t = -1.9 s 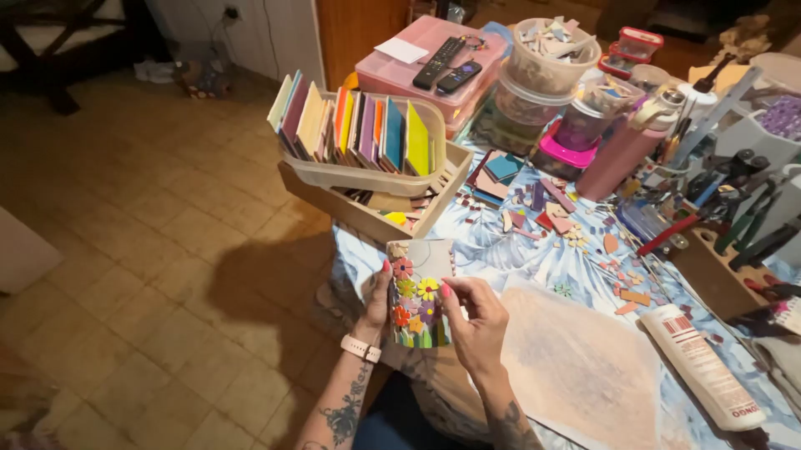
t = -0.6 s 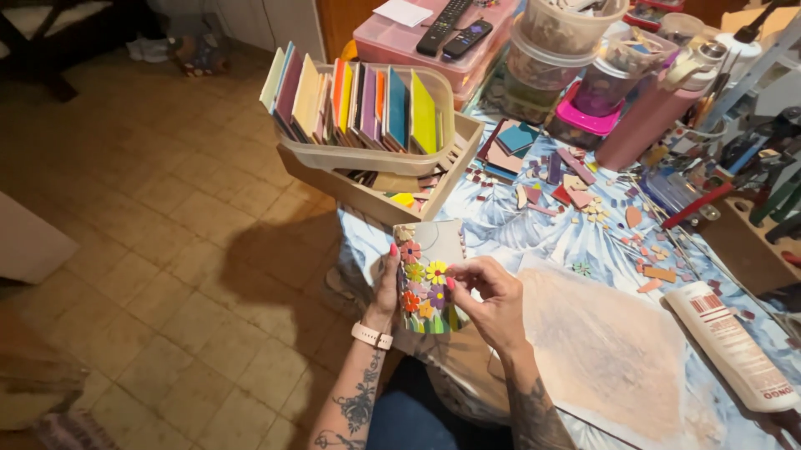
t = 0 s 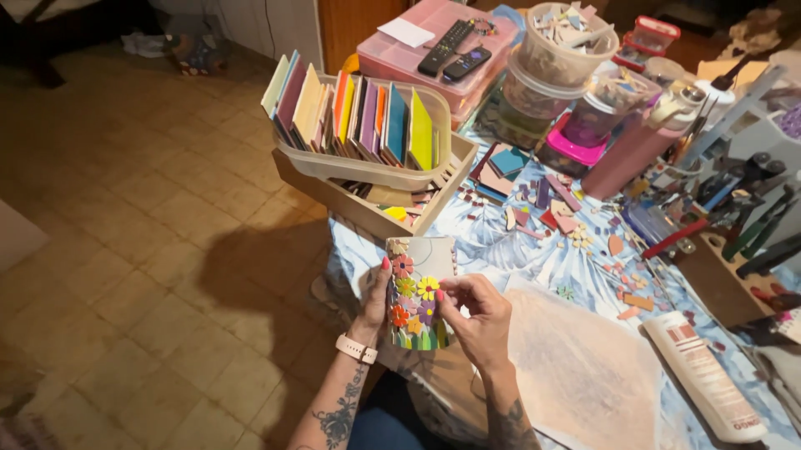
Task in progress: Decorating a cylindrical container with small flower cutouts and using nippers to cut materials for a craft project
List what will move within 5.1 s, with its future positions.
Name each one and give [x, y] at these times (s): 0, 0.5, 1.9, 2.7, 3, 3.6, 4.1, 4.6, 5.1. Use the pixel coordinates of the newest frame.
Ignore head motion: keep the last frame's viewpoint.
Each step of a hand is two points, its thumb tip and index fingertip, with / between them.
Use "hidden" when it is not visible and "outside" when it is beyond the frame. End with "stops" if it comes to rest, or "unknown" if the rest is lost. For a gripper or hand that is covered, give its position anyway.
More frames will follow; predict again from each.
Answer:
left hand: [385, 266]/[401, 264] [386, 266]/[412, 269] [388, 266]/[412, 270] [387, 265]/[409, 273] [388, 266]/[409, 272] [385, 267]/[414, 255] [386, 268]/[410, 263] [387, 270]/[411, 265] [388, 263]/[404, 288]
right hand: [438, 292]/[442, 285] [441, 294]/[443, 286] [439, 289]/[451, 285] [441, 295]/[442, 286] [443, 294]/[445, 283] [462, 303]/[449, 299] [458, 303]/[447, 299] [472, 311]/[464, 303] [483, 448]/outside

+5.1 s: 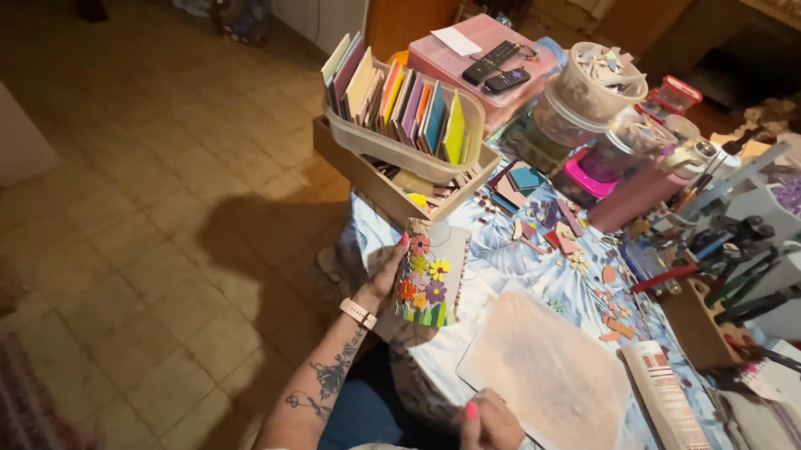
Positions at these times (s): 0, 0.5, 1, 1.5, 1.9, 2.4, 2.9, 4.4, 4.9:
cylindrical container with flower mosaic: [431, 275] [429, 272] [435, 274] [463, 278] [468, 276] [464, 270] [462, 275] [457, 268] [456, 264]
left hand: [403, 238]/[412, 266] [407, 239]/[408, 263] [398, 238]/[434, 231] [430, 235]/[466, 232] [452, 228]/[484, 240] [459, 226]/[481, 238] [453, 230]/[475, 241] [461, 290]/[437, 234] [460, 284]/[437, 229]
right hand: [471, 402]/[457, 421] [450, 370]/[457, 356] [422, 326]/[462, 295] [460, 331]/[475, 297] [450, 321]/[500, 306] [454, 321]/[493, 301] [512, 210]/[495, 231] [474, 215]/[461, 222] [470, 209]/[457, 220]

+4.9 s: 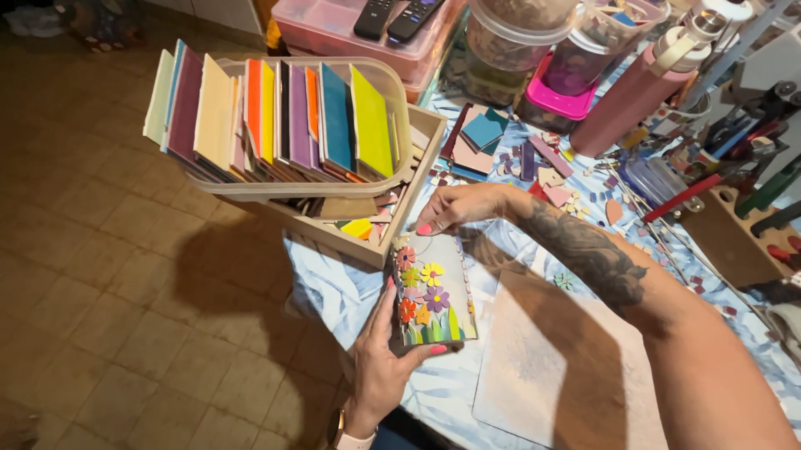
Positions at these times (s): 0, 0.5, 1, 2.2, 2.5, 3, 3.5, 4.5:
worn sandpaper sheet: [573, 365] [573, 365] [573, 365] [575, 399] [664, 414] outside outside hidden
beige cloth with red and blue stripes: [787, 328] [787, 328] [787, 328] [787, 328] [787, 328] [787, 328] [787, 328] outside
left hand: [440, 346]/[390, 283] [429, 366]/[374, 304] [522, 429]/[518, 389] [507, 428]/[508, 394] [499, 428]/[500, 399] [532, 422]/[539, 409] outside outside
right hand: [424, 234]/[414, 248] [618, 169]/[585, 159] outside/[711, 440] [694, 434]/[678, 418] outside outside outside unknown

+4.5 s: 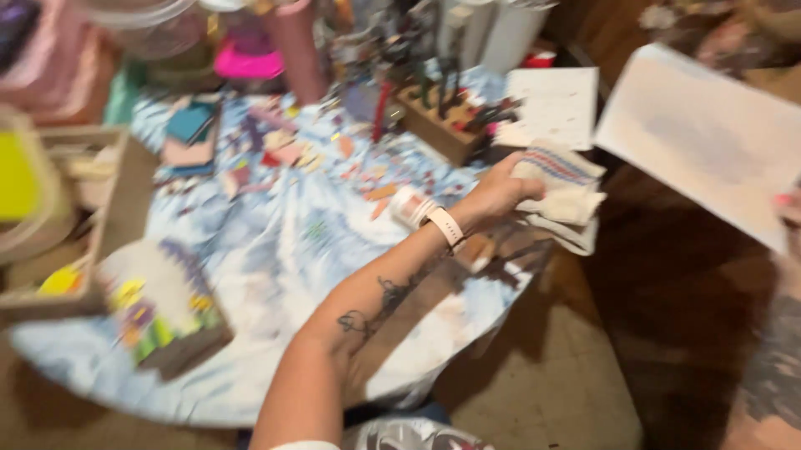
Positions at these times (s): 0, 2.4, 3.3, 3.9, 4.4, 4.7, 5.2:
worn sandpaper sheet: hidden [649, 182] [703, 237] [717, 256] [543, 189] [399, 133] outside
beige cloth with red and blue stripes: [559, 194] [370, 302] [572, 408] [432, 351] [537, 359] [347, 312] [326, 351]
left hand: [544, 190]/[542, 169] [398, 327]/[393, 287] [559, 420]/[586, 401] [443, 370]/[458, 339] [532, 376]/[560, 358] [375, 306]/[372, 294] [366, 391]/[335, 307]

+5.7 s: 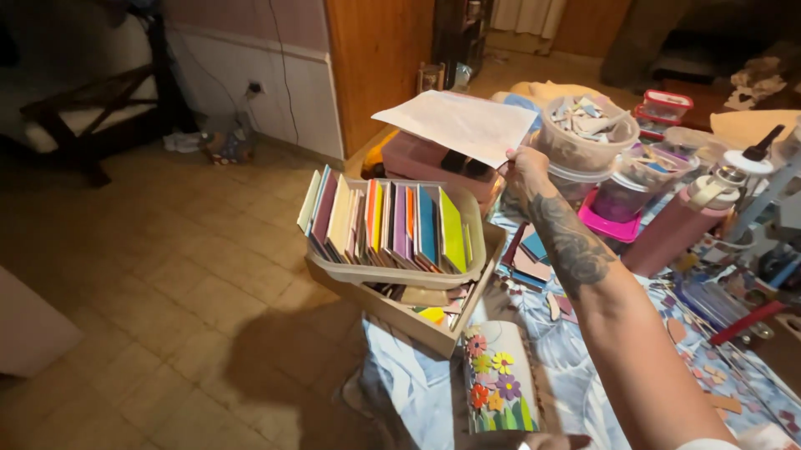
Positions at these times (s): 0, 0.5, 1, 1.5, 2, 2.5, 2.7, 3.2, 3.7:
worn sandpaper sheet: [458, 125] [452, 156] stops
right hand: [504, 155]/[505, 139] [539, 168]/[540, 174] outside outside outside outside outside outside outside

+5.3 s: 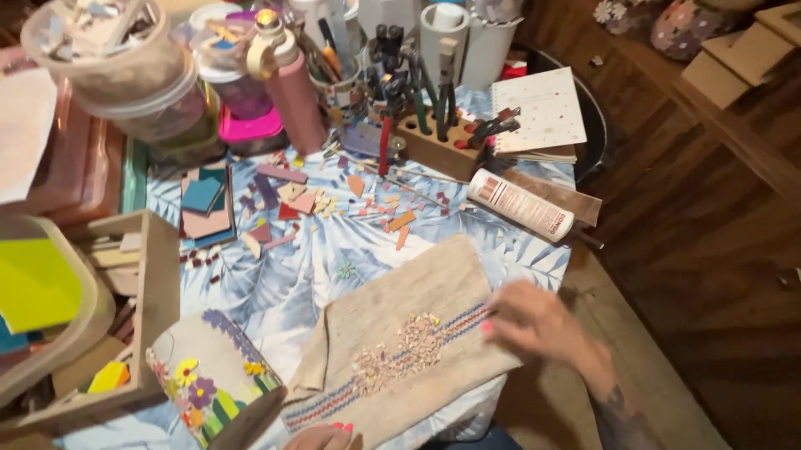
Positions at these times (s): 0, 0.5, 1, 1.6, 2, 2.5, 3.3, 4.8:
red-handled tile nippers: [386, 130] [386, 139] [380, 110] [389, 108] [376, 77] [481, 240] [467, 227] [490, 310]
right hand: [487, 323]/[483, 310] [388, 144]/[399, 136] [373, 90]/[389, 110] [387, 89]/[392, 105] [362, 90]/[371, 107] [500, 254]/[508, 267] [480, 237]/[466, 246] [465, 350]/[452, 334]

